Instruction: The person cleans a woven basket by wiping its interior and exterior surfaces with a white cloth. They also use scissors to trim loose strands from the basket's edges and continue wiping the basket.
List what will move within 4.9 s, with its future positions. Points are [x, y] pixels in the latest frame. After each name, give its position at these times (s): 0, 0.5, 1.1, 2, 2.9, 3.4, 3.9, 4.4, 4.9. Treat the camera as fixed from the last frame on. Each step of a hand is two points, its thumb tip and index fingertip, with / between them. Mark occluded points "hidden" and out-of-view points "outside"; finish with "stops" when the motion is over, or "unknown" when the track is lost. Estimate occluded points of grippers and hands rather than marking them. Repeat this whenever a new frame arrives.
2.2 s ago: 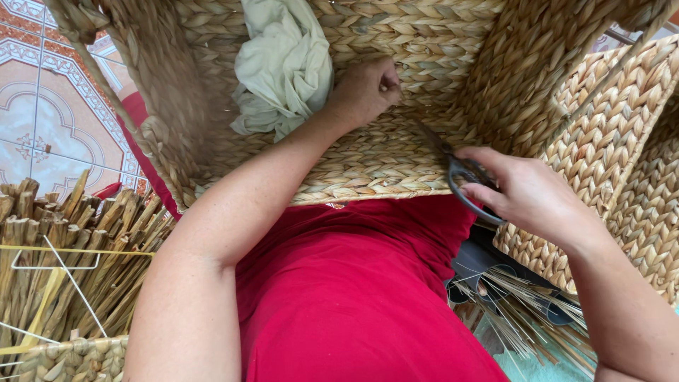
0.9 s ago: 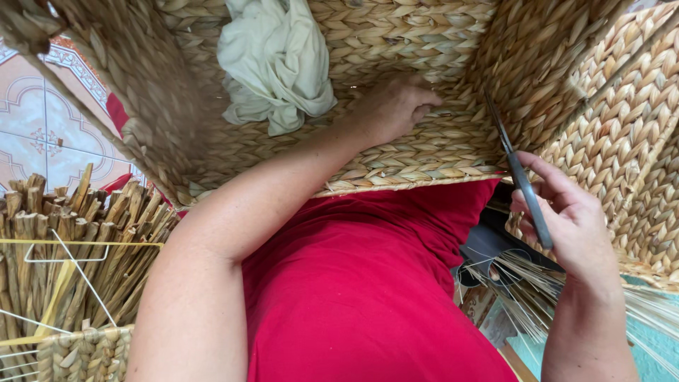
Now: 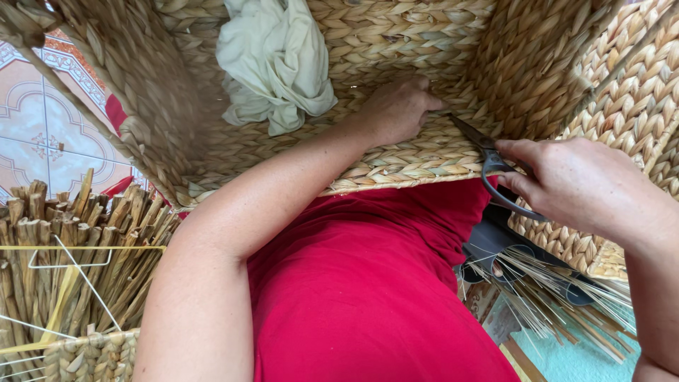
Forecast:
large woven basket: [342, 66] [341, 63] [334, 66] [336, 66] [328, 64] [321, 64] [319, 59] [323, 62] [317, 26]
black-handled scissors: [492, 159] [502, 154] [484, 161] [454, 157] [435, 151] [440, 154] [441, 159] [404, 197] [408, 172]
left hand: [426, 119]/[445, 107] [410, 119]/[439, 119] [364, 100]/[368, 94] [384, 115]/[381, 109] [378, 118]/[379, 114] [337, 95]/[346, 98] [306, 167]/[315, 155] [319, 160]/[315, 154] [297, 102]/[294, 102]
right hand: [503, 179]/[505, 147] [509, 179]/[513, 143] [496, 191]/[501, 151] [459, 186]/[463, 141] [453, 175]/[442, 135] [454, 178]/[446, 141] [461, 201]/[444, 143] [427, 240]/[401, 172] [421, 206]/[406, 150]

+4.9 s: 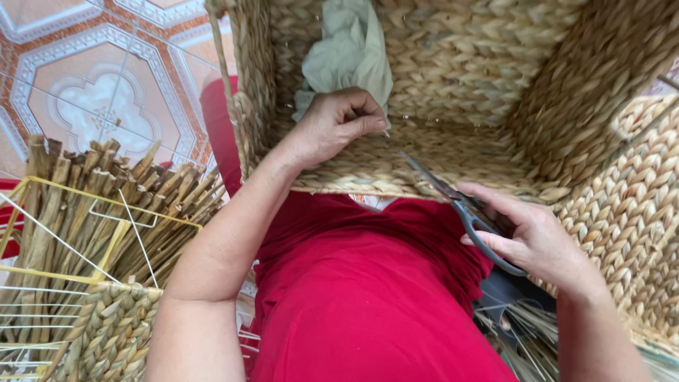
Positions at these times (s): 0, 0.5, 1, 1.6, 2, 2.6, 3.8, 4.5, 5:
large woven basket: [414, 69] [422, 60] [453, 64] [432, 67] [400, 68] [425, 11] outside outside outside
black-handled scissors: [462, 206] [454, 165] [423, 177] [432, 173] [444, 165] outside outside outside outside
white cloth: [348, 58] [348, 58] [348, 58] [364, 87] [194, 100] [253, 76] outside outside outside
left hand: [382, 125]/[378, 124] [363, 117]/[370, 108] [266, 79]/[233, 27] [368, 98]/[346, 29] [211, 106]/[169, 42] [257, 68]/[206, 10] outside outside outside
right hand: [468, 237]/[463, 186] [449, 194]/[456, 159] [428, 200]/[436, 167] [433, 192]/[439, 164] [438, 187]/[439, 157] [602, 186]/[653, 174] outside outside outside

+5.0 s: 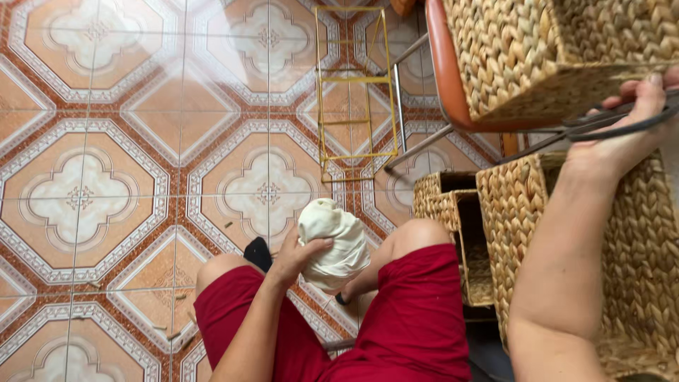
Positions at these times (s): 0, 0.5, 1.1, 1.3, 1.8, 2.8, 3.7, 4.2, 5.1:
large woven basket: [562, 48] [534, 95] stops
black-handled scissors: [584, 129] [418, 245] [551, 364] outside outside [503, 277] [520, 324] stops
white cloth: [333, 244] [324, 271] [445, 365] [466, 319] [514, 288] outside outside [400, 367] outside
medium woven basket: [605, 265] [605, 265] [605, 265] [605, 265] [582, 269] [369, 275] [359, 282] [359, 288] [337, 378]
left hand: [328, 241]/[326, 220] [311, 263]/[308, 236] [445, 351]/[468, 309] [521, 363]/[575, 329] [574, 321]/[603, 319] [401, 371]/[399, 340] [407, 363]/[380, 333] [424, 341]/[390, 317] outside/[330, 373]
right hand: [640, 87]/[640, 91] [406, 252]/[404, 237] [524, 373]/[540, 341] outside/[595, 373] outside [513, 290]/[511, 266] [514, 334]/[508, 288] [485, 301]/[471, 274] outside/[384, 344]

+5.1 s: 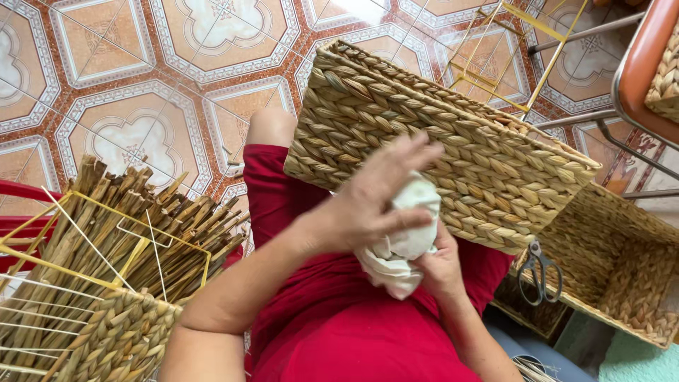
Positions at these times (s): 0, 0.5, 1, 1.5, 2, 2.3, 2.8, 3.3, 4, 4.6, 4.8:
white cloth: [403, 233] [379, 103] [451, 120] [368, 111] [562, 199] [506, 155] [470, 165] [410, 160] [422, 201] [412, 93] [418, 105]
medium woven basket: [435, 149] [451, 157] [427, 144] [443, 150] [437, 145] [446, 145] [441, 148] [437, 152] [443, 145] [423, 143] [426, 148]
left hand: [423, 206]/[429, 142] [343, 36]/[362, 61] [339, 36]/[348, 63] [343, 40]/[337, 66] [341, 36]/[347, 57] [351, 36]/[353, 56] [349, 39]/[348, 59] [349, 45]/[350, 61] [345, 37]/[349, 44] [521, 246]/[556, 227] outside
right hand: [412, 248]/[422, 210] [363, 167]/[372, 109] [436, 160]/[433, 124] [363, 162]/[347, 124] [565, 216]/[583, 185] [463, 199]/[494, 158] [460, 201]/[468, 173] [397, 203]/[391, 169] [416, 236]/[415, 208] [418, 103]/[427, 61] [421, 107]/[423, 64]

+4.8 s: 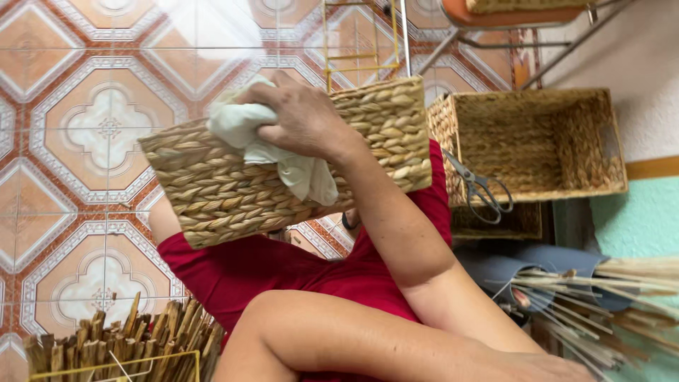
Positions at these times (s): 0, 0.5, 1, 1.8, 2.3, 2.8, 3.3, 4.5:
white cloth: [260, 133] [259, 139] [255, 127] [256, 127] [261, 128] [272, 132] [386, 123] [384, 178]
medium woven basket: [292, 159] [293, 158] [295, 156] [298, 151] [304, 149] [310, 156] [313, 155] [312, 151]
left hand: [505, 284]/[523, 259] [422, 180]/[415, 157] [360, 196]/[341, 167] [542, 320]/[533, 305] [282, 216]/[284, 220] [13, 212]/[23, 223] [234, 113]/[226, 118] [293, 110]/[281, 120]
right hand: [263, 132]/[239, 102] [271, 143]/[250, 111] [268, 143]/[253, 112] [269, 144]/[248, 109] [274, 147]/[256, 111] [283, 150]/[263, 116] [395, 140]/[385, 121] [396, 206]/[377, 186]

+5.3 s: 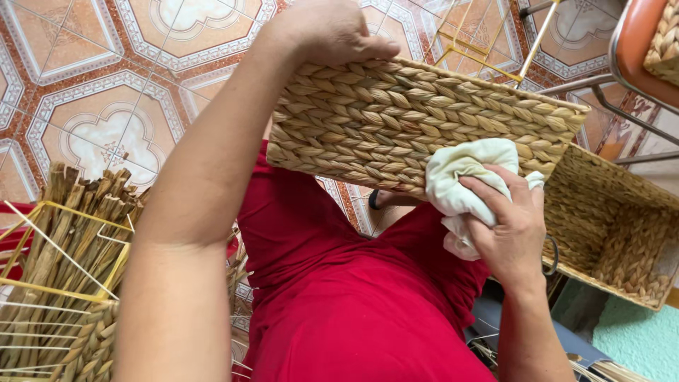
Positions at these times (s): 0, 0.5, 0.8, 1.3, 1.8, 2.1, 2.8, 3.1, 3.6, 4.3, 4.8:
white cloth: [472, 186] [368, 155] [444, 164] [493, 164] [321, 106] [478, 147] [360, 164] [373, 182] [371, 180] [372, 178] [316, 143]
medium woven basket: [419, 127] [426, 132] [423, 129] [420, 127] [427, 131] [415, 130] [422, 137] [415, 151] [416, 154] [418, 151] [410, 145]
left hand: [397, 51]/[360, 53] [391, 65]/[364, 64] [389, 68]/[364, 65] [392, 60]/[371, 63] [386, 61]/[363, 68] [389, 62]/[367, 65] [386, 65]/[366, 59] [384, 75]/[375, 73] [385, 79]/[375, 74] [391, 74]/[378, 77] [376, 80]/[374, 75]
right hand: [465, 211]/[459, 177] [370, 198]/[358, 168] [440, 199]/[432, 164] [497, 187]/[499, 151] [333, 154]/[316, 114] [480, 172]/[474, 136] [360, 200]/[352, 171] [372, 211]/[366, 185] [372, 212]/[366, 187] [376, 213]/[369, 185] [324, 179]/[306, 148]

